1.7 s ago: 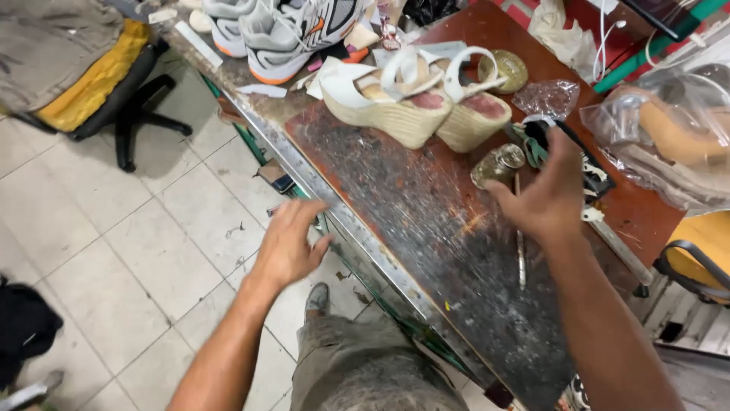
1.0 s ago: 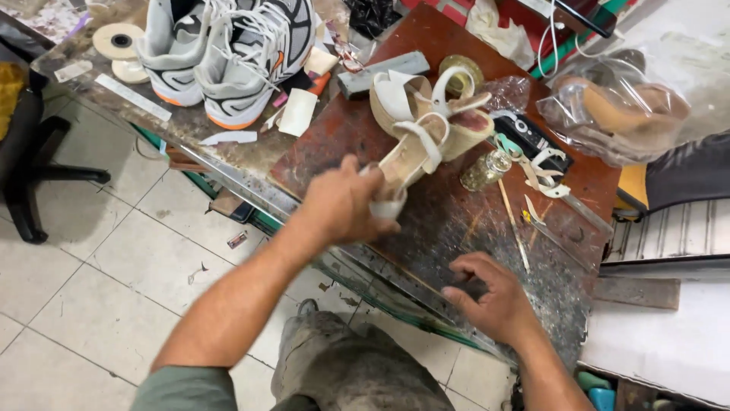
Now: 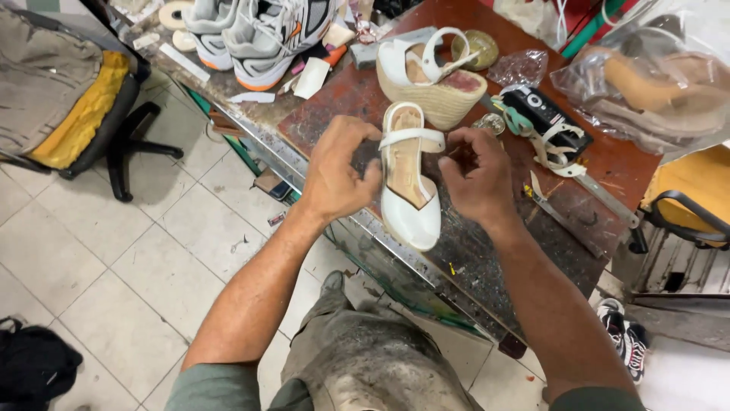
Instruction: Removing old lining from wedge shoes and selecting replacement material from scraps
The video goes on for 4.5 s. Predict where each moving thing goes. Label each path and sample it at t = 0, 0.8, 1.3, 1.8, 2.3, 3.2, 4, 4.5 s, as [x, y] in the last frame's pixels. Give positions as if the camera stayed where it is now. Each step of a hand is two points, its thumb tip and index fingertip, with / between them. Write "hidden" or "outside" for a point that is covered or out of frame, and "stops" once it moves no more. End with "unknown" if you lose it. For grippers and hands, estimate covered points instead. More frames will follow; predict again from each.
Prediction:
worn tan insole lining: [405, 166] [405, 166] [400, 171] [398, 168] [396, 172] [398, 169] [407, 212] [405, 188]
left hand: [377, 160]/[380, 136] [391, 112]/[403, 97] [392, 115]/[398, 96] [392, 114]/[393, 91] [396, 118]/[397, 91] [398, 129]/[397, 96] [395, 111]/[384, 94] [394, 109]/[387, 74]
right hand: [444, 157]/[450, 140] [416, 126]/[410, 114] [415, 127]/[415, 125] [407, 114]/[406, 112] [416, 121]/[407, 105] [408, 160]/[414, 131] [412, 241]/[417, 243] [409, 184]/[405, 175]

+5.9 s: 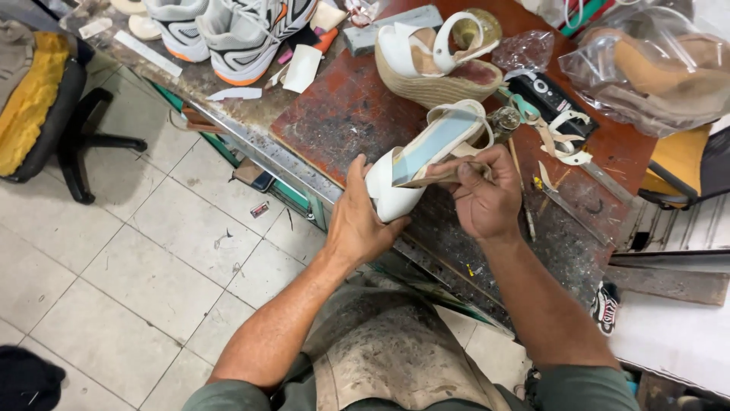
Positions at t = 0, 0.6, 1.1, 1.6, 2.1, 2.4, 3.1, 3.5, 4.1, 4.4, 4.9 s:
white wedge sandal: [424, 158] [368, 123] [382, 120] [330, 85] [315, 61] [314, 75] stops
white wedge sandal: [436, 66] [436, 66] [436, 66] [436, 66] [438, 117] [406, 151] [413, 153] [419, 150] [416, 152] stops
worn tan insole lining: [447, 171] [605, 183] [600, 229] stops
worn tan insole lining: hidden hidden hidden [432, 60] [447, 112] [413, 141] [428, 136] [430, 125] [427, 120] [429, 125] [423, 140]
left hand: [408, 223]/[361, 155] [343, 178]/[312, 112] [381, 187]/[358, 108] [328, 148]/[280, 72] [308, 131]/[263, 63] [370, 160]/[364, 116] [422, 132]/[410, 116] [421, 123]/[412, 110] [413, 122]/[415, 108] [418, 127]/[427, 122] [426, 118]/[427, 114]
right hand: [464, 163]/[474, 163] [577, 179]/[592, 170] [581, 209]/[607, 181] [471, 122]/[501, 63] [525, 128]/[489, 69] [466, 119]/[435, 83] [456, 113]/[461, 91] [454, 100]/[457, 76] [449, 90]/[452, 75] stops

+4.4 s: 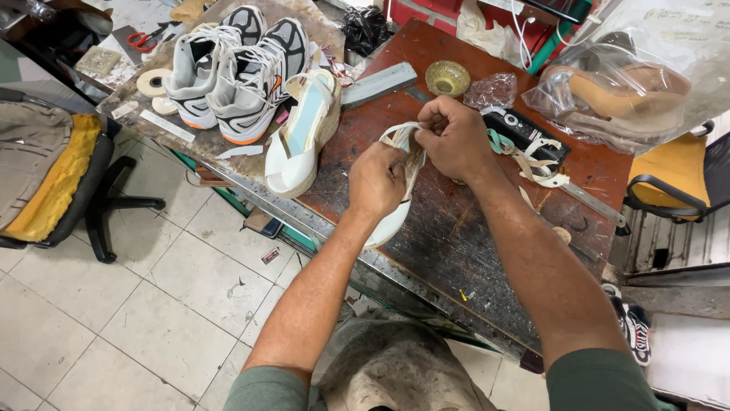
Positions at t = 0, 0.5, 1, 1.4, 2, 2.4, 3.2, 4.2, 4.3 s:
white wedge sandal: [400, 188] [396, 191] [393, 186] [393, 185] [387, 185] [387, 184] [395, 171] [361, 148] [361, 148]
worn tan insole lining: [408, 163] [404, 176] [395, 191] [388, 198] [340, 214] [289, 157] [491, 272] [566, 319] [566, 322]
thin wooden glue brush: [509, 200] [509, 200] [509, 200] [509, 200] [509, 200] [509, 200] [509, 200] [504, 210] [484, 190]
left hand: [400, 166]/[407, 161] [405, 158]/[406, 154] [391, 181]/[389, 181] [381, 187]/[389, 191] [332, 214]/[334, 210] [275, 134]/[264, 123] [375, 232]/[370, 167] [491, 244]/[502, 236] [470, 222]/[480, 214]
right hand: [422, 133]/[420, 121] [422, 133]/[419, 117] [441, 127]/[444, 120] [397, 182]/[405, 135] [396, 176]/[412, 143] [399, 174]/[439, 115] [515, 292]/[519, 295] [576, 322]/[587, 320] [577, 325]/[588, 322]

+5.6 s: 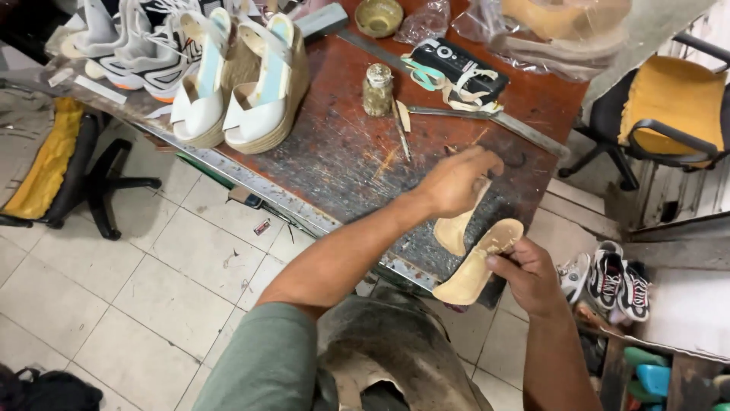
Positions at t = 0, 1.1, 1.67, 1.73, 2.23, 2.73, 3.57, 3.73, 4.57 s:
worn tan insole lining: [459, 223] [420, 171] stops
worn tan insole lining: [478, 264] [480, 174] stops
pair of grey and white sneakers: [135, 48] [135, 48] [158, 18] [165, 19] outside outside outside stops
beige and grey leather scrap: hidden hidden hidden hidden [164, 7] [164, 7] outside outside [188, 45]
left hand: [484, 185]/[498, 172] [272, 211]/[278, 212] [150, 88]/[127, 52] [154, 88]/[135, 57] outside unknown
right hand: [491, 259]/[488, 244] [460, 223]/[468, 199] [204, 164]/[204, 149] [193, 155]/[197, 141] [192, 153]/[195, 141] [247, 193]/[249, 188] [288, 217]/[292, 215] [272, 203]/[276, 204] [273, 73]/[269, 69]

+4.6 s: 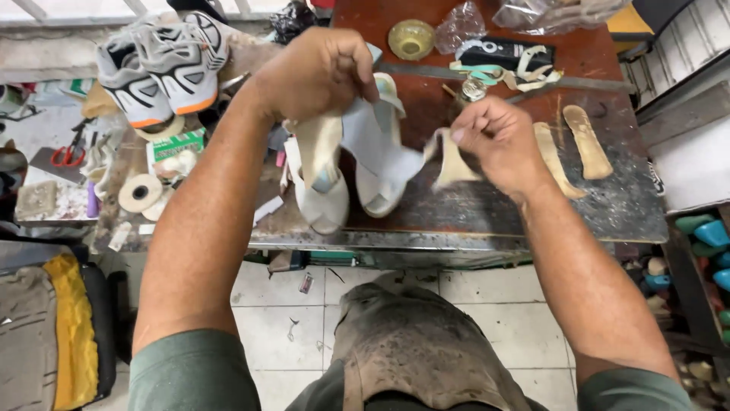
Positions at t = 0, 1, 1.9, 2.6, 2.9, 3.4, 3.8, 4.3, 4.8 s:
worn tan insole lining: [586, 142] [586, 142] [581, 149] [562, 174] [524, 182] [516, 197] [464, 206] [466, 208] [460, 207]
beige and grey leather scrap: [376, 143] [526, 176] [524, 190] [503, 200] [503, 204] [484, 213] [488, 203] stops
left hand: [350, 99]/[364, 87] [463, 206]/[485, 201] [470, 184]/[468, 164] [478, 242]/[481, 210] [463, 222]/[460, 217] [418, 213]/[409, 206] [451, 238]/[456, 225] [452, 250]/[446, 221] [431, 242]/[429, 214]
right hand: [450, 131]/[458, 129] [682, 74]/[661, 77] [582, 155]/[596, 129] [569, 179]/[579, 158] [533, 193]/[542, 174] [527, 208]/[539, 199] [478, 207]/[476, 201] [501, 205]/[498, 196] [498, 204]/[494, 196]

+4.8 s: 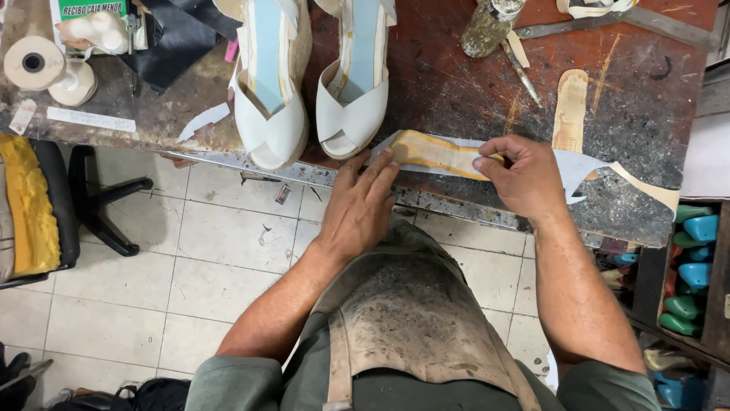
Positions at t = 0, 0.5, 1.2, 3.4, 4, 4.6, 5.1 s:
left hand: [394, 193]/[397, 161] [398, 193]/[398, 155] [404, 199]/[403, 156] [441, 284]/[455, 273] outside outside outside
right hand: [486, 162]/[485, 152] [486, 158]/[490, 148] [493, 157]/[501, 143] outside/[490, 406] outside outside outside

